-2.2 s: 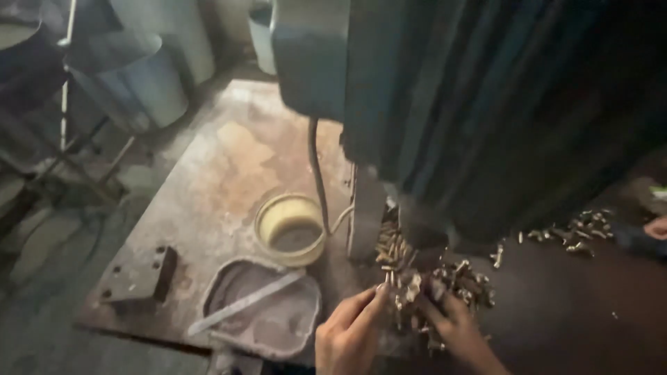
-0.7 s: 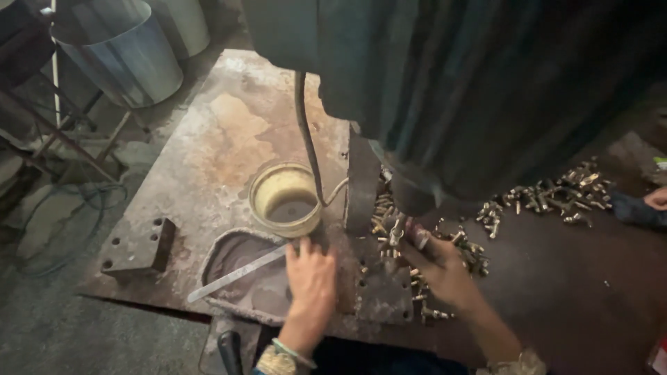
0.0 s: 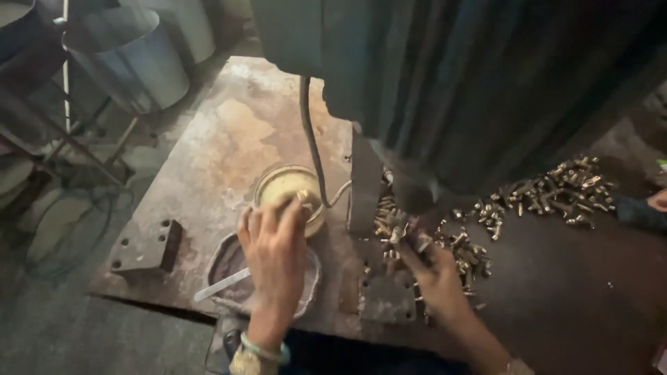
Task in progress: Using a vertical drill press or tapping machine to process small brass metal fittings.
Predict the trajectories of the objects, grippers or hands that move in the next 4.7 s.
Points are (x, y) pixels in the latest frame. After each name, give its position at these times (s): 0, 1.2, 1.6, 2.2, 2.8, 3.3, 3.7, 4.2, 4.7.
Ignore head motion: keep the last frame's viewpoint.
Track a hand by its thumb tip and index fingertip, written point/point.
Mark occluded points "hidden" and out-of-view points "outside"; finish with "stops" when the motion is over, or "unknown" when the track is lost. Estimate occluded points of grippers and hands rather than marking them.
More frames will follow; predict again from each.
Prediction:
brass valve fitting: (397, 234) (387, 226) (388, 223) (399, 227) (399, 227) (399, 226) (397, 223) (399, 227) (398, 231)
small brass pin: hidden hidden hidden hidden (321, 289) (367, 302) hidden hidden hidden
left hand: (298, 228)/(301, 198) (388, 324)/(402, 301) (421, 312)/(424, 300) (292, 291)/(295, 281) (308, 295)/(311, 289) (367, 316)/(365, 306) (363, 284)/(359, 268) (370, 281)/(363, 263) (384, 268)/(384, 241)
right hand: (401, 249)/(393, 247) (395, 238)/(383, 223) (394, 237)/(383, 226) (403, 241)/(393, 228) (401, 242)/(392, 231) (402, 240)/(394, 230) (405, 239)/(398, 236) (404, 240)/(396, 231) (406, 254)/(400, 247)

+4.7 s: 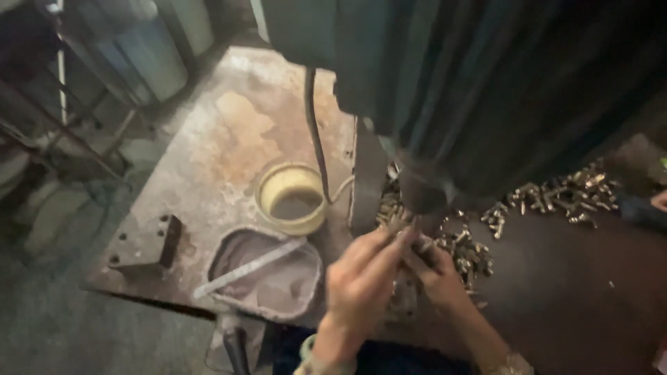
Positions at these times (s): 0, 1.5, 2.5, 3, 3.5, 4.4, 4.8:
brass valve fitting: hidden hidden (419, 332) (462, 318) (431, 301) (391, 278) (391, 278)
left hand: (388, 268)/(389, 242) (419, 331)/(421, 330) (419, 344)/(427, 330) (436, 325)/(445, 299) (387, 302)/(393, 277) (288, 293)/(294, 284) (291, 285)/(293, 276)
right hand: (407, 254)/(401, 248) (397, 243)/(392, 237) (399, 237)/(391, 224) (404, 235)/(391, 233) (402, 234)/(387, 224) (407, 239)/(400, 231) (405, 241)/(398, 229)

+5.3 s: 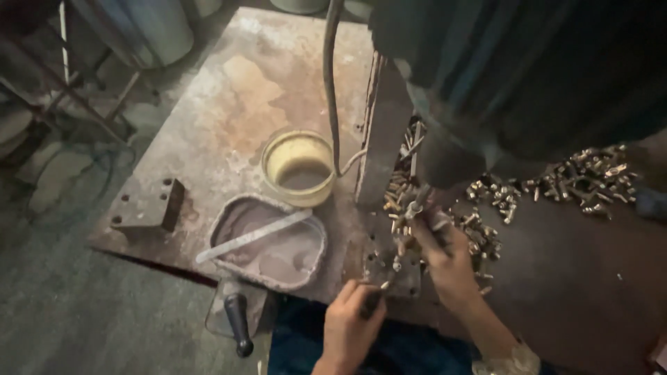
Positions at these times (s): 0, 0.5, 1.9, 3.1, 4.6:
brass valve fitting: (414, 209) (414, 211) (407, 237) hidden hidden
brass valve fitting: (397, 265) (397, 265) (397, 265) (402, 209) (402, 206)
left hand: (384, 304)/(379, 293) (387, 263)/(385, 240) (377, 260)/(379, 241) (416, 297)/(420, 283) (456, 280)/(459, 267)
right hand: (417, 225)/(409, 218) (416, 225)/(407, 220) (418, 255)/(415, 242) (408, 221)/(402, 224) (410, 217)/(398, 200)

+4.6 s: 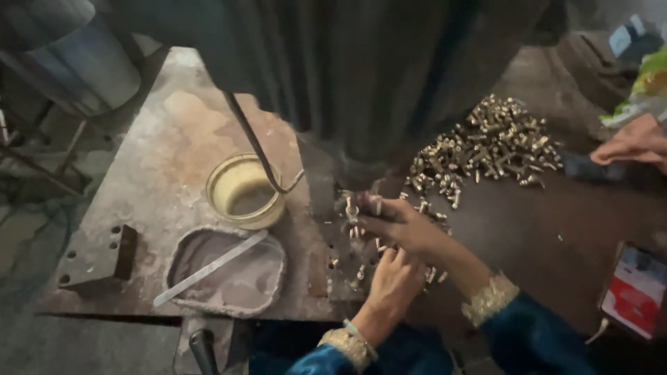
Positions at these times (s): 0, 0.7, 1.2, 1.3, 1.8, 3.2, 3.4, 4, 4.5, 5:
brass valve fitting: (351, 211) (357, 213) (353, 214) (352, 211) (354, 212) hidden (360, 255) hidden hidden hidden
brass valve fitting: (359, 277) (359, 277) (359, 277) (359, 277) (359, 277) (359, 277) (359, 277) (357, 261) (352, 213) (355, 216)
small brass pin: hidden hidden (285, 286) (312, 288) hidden hidden hidden hidden hidden hidden
left hand: (419, 273)/(420, 260) (254, 290)/(259, 283) (275, 296)/(277, 288) (303, 298)/(302, 291) (350, 303)/(343, 296) (337, 250)/(327, 220) (332, 272)/(339, 243) (298, 258)/(293, 240) (333, 231)/(323, 211) (449, 250)/(439, 245)
right hand: (360, 221)/(349, 207) (364, 227)/(357, 216) (362, 227)/(355, 219) (358, 227)/(354, 223) (361, 226)/(355, 221) (374, 238)/(367, 221) (377, 270)/(371, 253) (377, 281)/(370, 265) (362, 233)/(359, 228) (355, 232)/(350, 225)

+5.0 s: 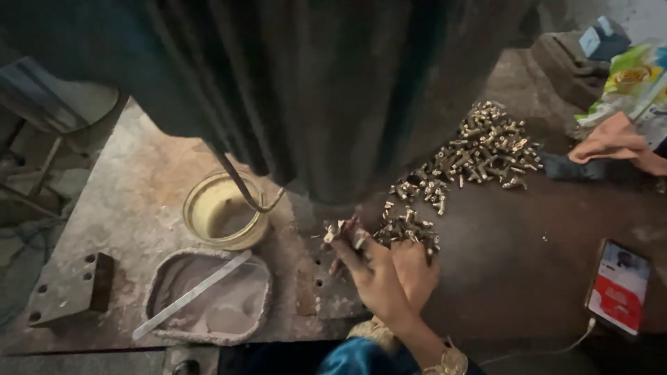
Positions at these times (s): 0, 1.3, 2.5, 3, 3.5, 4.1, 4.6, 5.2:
brass valve fitting: (333, 233) (297, 238) (309, 235) (313, 233) (308, 231) (307, 227) hidden hidden
brass valve fitting: hidden (335, 292) (335, 292) (335, 292) (335, 292) (335, 292) (345, 290) (325, 232)
left hand: (433, 255)/(422, 251) (235, 316)/(239, 308) (337, 318)/(331, 307) (346, 265)/(337, 255) (315, 304)/(303, 281) (302, 257)/(294, 238) (322, 297)/(319, 285) (330, 246)/(317, 222)
right hand: (336, 248)/(330, 240) (339, 243)/(332, 236) (340, 236)/(330, 229) (342, 235)/(335, 227) (337, 236)/(327, 236) (348, 247)/(343, 240) (376, 307)/(359, 283) (344, 246)/(336, 237)

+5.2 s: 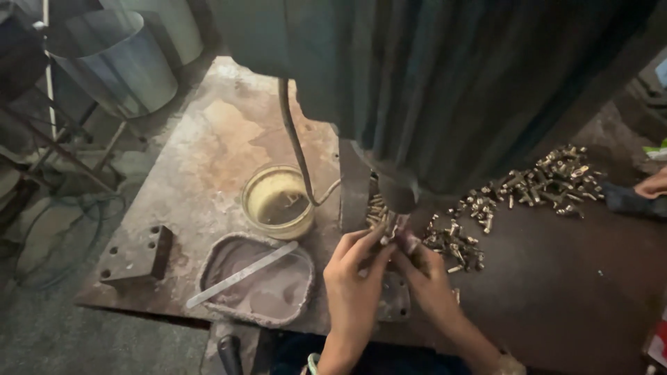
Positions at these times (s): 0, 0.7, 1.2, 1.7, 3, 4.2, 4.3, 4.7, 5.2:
brass valve fitting: (390, 235) (383, 225) (390, 221) (394, 220) (387, 224) (388, 224) (389, 227) (388, 263) (303, 216)
brass valve fitting: hidden hidden (385, 272) (387, 292) (387, 292) (387, 292) (387, 292) (387, 292) (386, 285)
left hand: (389, 251)/(379, 225) (446, 259)/(449, 255) (373, 304)/(375, 281) (434, 303)/(436, 282) (365, 326)/(361, 316) (360, 300)/(352, 277) (356, 295)/(348, 273) (365, 285)/(377, 258) (320, 255)/(316, 238)
right hand: (396, 253)/(388, 243) (395, 237)/(390, 229) (392, 232)/(379, 230) (392, 235)/(381, 223) (395, 236)/(386, 230) (395, 240)/(386, 235) (395, 241)/(385, 230) (396, 269)/(392, 254) (416, 312)/(396, 292)

